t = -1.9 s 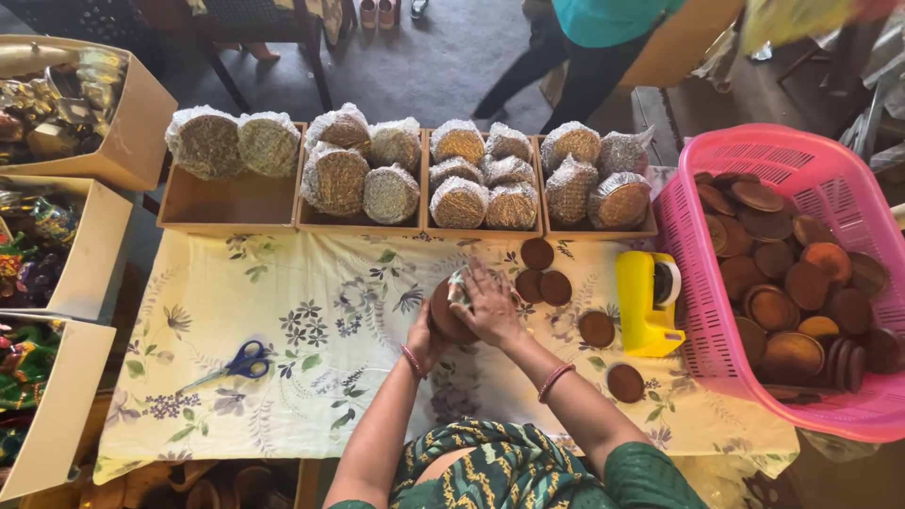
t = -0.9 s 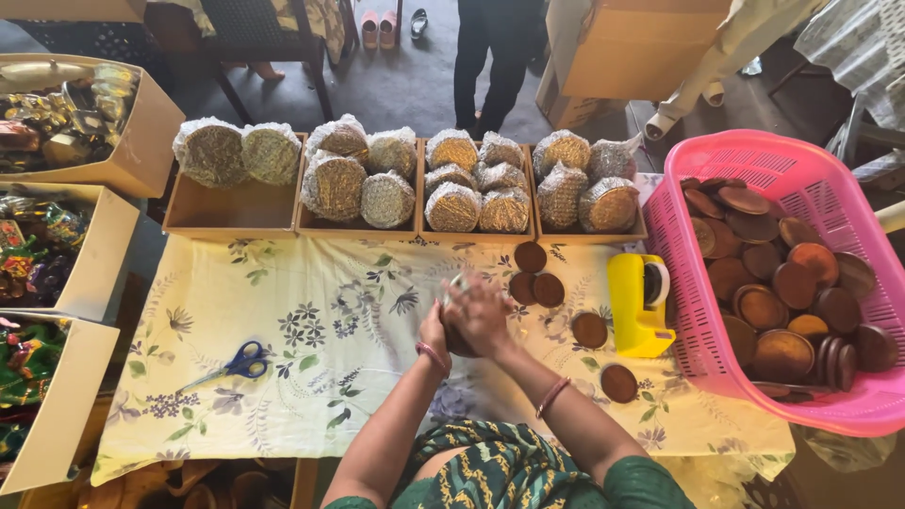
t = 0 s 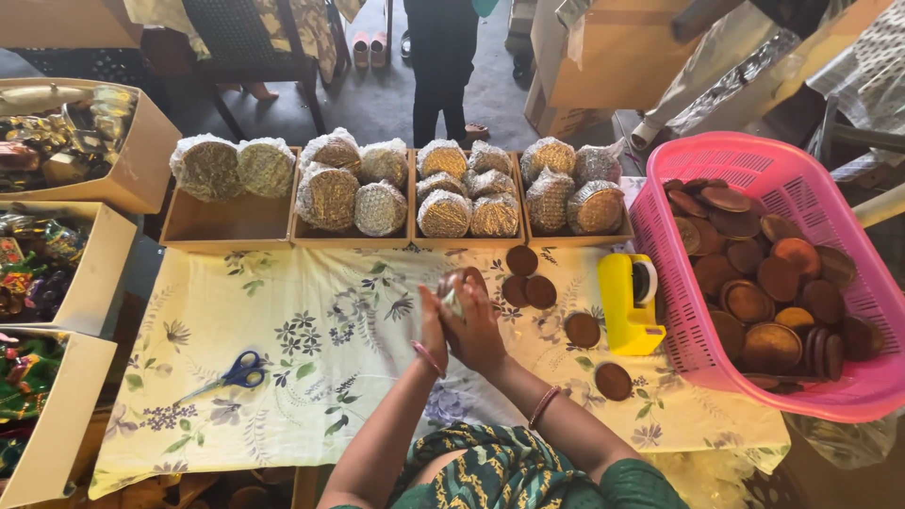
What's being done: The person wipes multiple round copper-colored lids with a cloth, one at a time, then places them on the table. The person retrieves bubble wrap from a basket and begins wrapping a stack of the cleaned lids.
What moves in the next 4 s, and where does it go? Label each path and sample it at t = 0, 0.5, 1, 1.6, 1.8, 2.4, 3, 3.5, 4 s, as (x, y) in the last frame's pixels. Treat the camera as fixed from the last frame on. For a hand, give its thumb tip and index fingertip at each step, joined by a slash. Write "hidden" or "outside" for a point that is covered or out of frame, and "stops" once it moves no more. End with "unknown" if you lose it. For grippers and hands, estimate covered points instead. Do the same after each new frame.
crumpled white patterned cloth: (451, 298) hidden hidden (692, 324) (783, 337) (818, 334) hidden hidden (738, 283)
large dark wooden disc: (771, 348) (771, 348) (771, 348) (771, 348) (771, 348) (771, 348) (737, 331) (669, 308) (575, 332)
left hand: (417, 289)/(451, 284) (434, 288)/(450, 293) (482, 323)/(475, 311) (466, 361)/(465, 321) stops
right hand: (441, 324)/(439, 300) (496, 290)/(473, 287) (493, 310)/(483, 307) (720, 313)/(713, 313) (809, 314)/(799, 315) (734, 293)/(750, 294) (721, 354)/(721, 332) (650, 337)/(668, 311) (733, 278)/(740, 270)

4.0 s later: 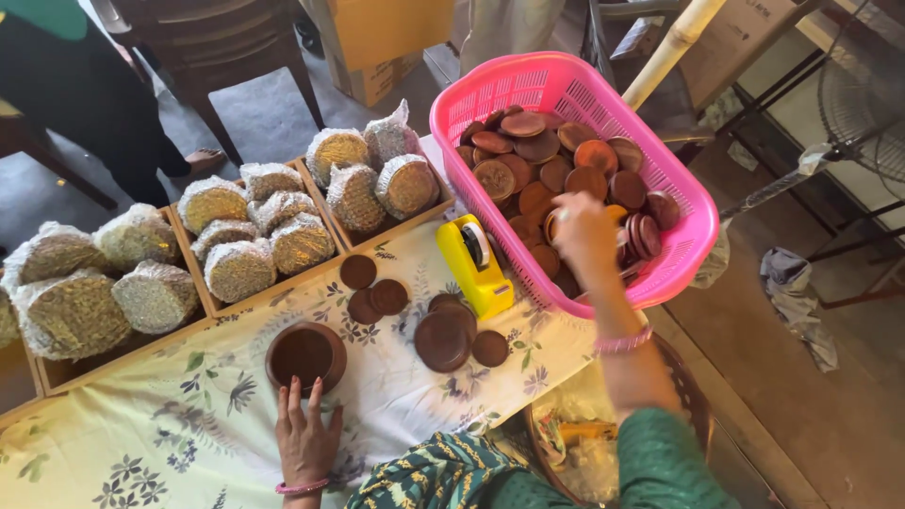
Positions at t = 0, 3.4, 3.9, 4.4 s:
crumpled white patterned cloth: (557, 221) (580, 202) (657, 230) (663, 210)
right hand: (551, 217)/(555, 207) (570, 173)/(571, 159) (640, 196)/(645, 198) (604, 208)/(622, 197)

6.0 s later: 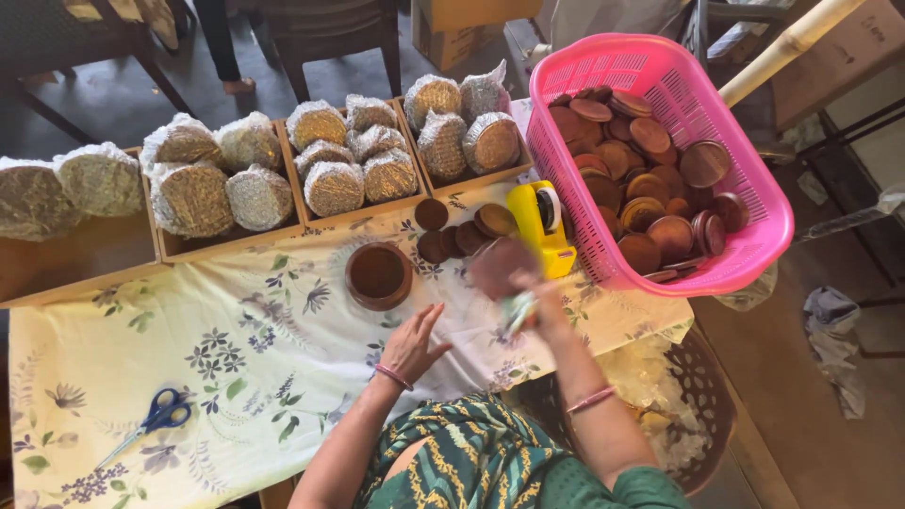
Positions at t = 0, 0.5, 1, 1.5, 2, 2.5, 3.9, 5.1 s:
crumpled white patterned cloth: (520, 310) (494, 249) (493, 247) (384, 269) (354, 290) (387, 280) (379, 279) (377, 302)
large reddish-brown wooden disc: (508, 264) (512, 290) stops
small dark wooden disc: (474, 238) (479, 232) (444, 256) (380, 303) hidden hidden (374, 309) (365, 291)
left hand: (449, 348)/(439, 304) (402, 365)/(394, 341) (416, 316)/(412, 304) (350, 280)/(385, 265) (335, 281)/(367, 261) (343, 280)/(380, 266) (351, 282)/(376, 263) (339, 281)/(372, 264)
right hand: (520, 277)/(516, 275) (484, 239)/(494, 223) (468, 273)/(448, 258) (373, 277)/(387, 260) (366, 307)/(351, 283) (379, 316)/(361, 296) (380, 307)/(366, 288) (388, 315)/(375, 310)

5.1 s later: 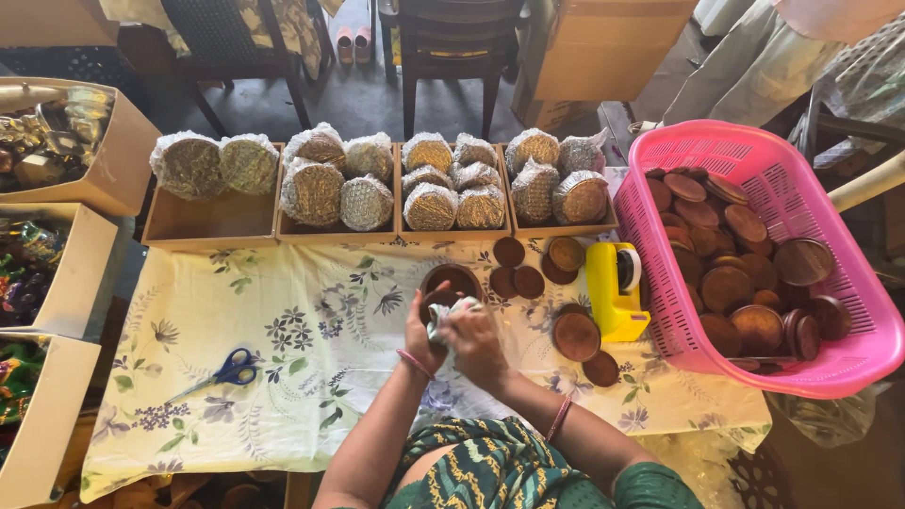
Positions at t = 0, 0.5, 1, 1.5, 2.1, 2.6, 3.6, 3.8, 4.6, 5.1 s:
crumpled white patterned cloth: (448, 315) (439, 322) (455, 294) (445, 305) (449, 298) (454, 296) (455, 279) (435, 309) (473, 297) (560, 252)
small dark wooden disc: (437, 305) (446, 306) (444, 316) hidden hidden hidden hidden hidden (453, 315) (449, 297)
left hand: (417, 291)/(449, 283) (420, 291)/(453, 285) (417, 288)/(458, 281) (413, 288)/(455, 280) (411, 289)/(451, 280) (419, 291)/(451, 281) (416, 285)/(454, 272) (395, 288)/(440, 269) (431, 286)/(446, 290) (462, 323)/(454, 305)
right hand: (455, 330)/(446, 322) (451, 332)/(440, 323) (456, 325)/(446, 301) (429, 359)/(436, 304) (430, 353)/(437, 301) (429, 346)/(438, 298) (432, 335)/(441, 288) (421, 369)/(419, 313) (459, 300)/(460, 290) (547, 253)/(567, 240)

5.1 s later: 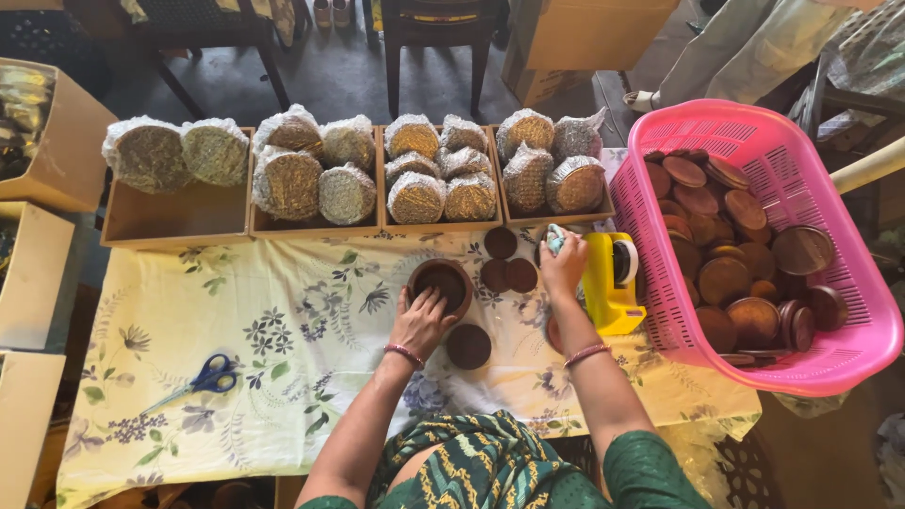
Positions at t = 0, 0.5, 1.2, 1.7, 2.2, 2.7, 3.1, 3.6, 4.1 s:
crumpled white patterned cloth: (556, 240) (542, 253) (443, 276) (449, 268) (434, 286) (457, 258) (454, 252) (435, 275) (450, 248)
left hand: (454, 316)/(445, 297) (458, 319)/(445, 298) (415, 271)/(453, 256) (411, 276)/(445, 259) (413, 278)/(443, 262) (417, 273)/(449, 261) (419, 277)/(457, 273) (415, 278)/(446, 271) (416, 277)/(452, 265)
right hand: (542, 242)/(563, 228) (545, 255)/(549, 255) (424, 327)/(435, 271) (423, 329)/(432, 274) (418, 340)/(426, 283) (428, 321)/(441, 267) (435, 312)/(441, 269) (429, 331)/(428, 299) (441, 309)/(449, 268)

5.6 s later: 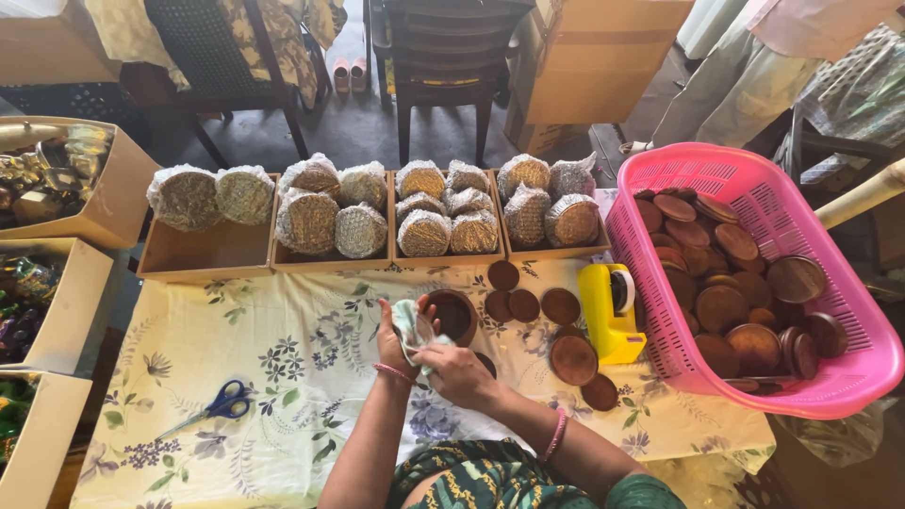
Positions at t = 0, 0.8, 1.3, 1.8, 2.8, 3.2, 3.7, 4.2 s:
crumpled white patterned cloth: (413, 327) (474, 304) (464, 295) (449, 312) (460, 316) (497, 329) (503, 301) (475, 294)
small golden-brown wooden disc: hidden hidden (436, 328) (438, 327) (444, 326) (454, 299) (459, 278) (459, 278)
left hand: (381, 300)/(415, 293) (405, 299)/(449, 284) (397, 298)/(449, 290) (409, 299)/(445, 289) (434, 306)/(433, 318) (433, 316)/(423, 296) (470, 324)/(458, 291) (475, 336)/(444, 285)
right hand: (430, 366)/(415, 353) (435, 336)/(432, 302) (440, 324)/(430, 307) (433, 342)/(429, 328) (457, 316)/(449, 311) (516, 313)/(508, 309) (507, 305)/(499, 287) (473, 295)/(469, 284)

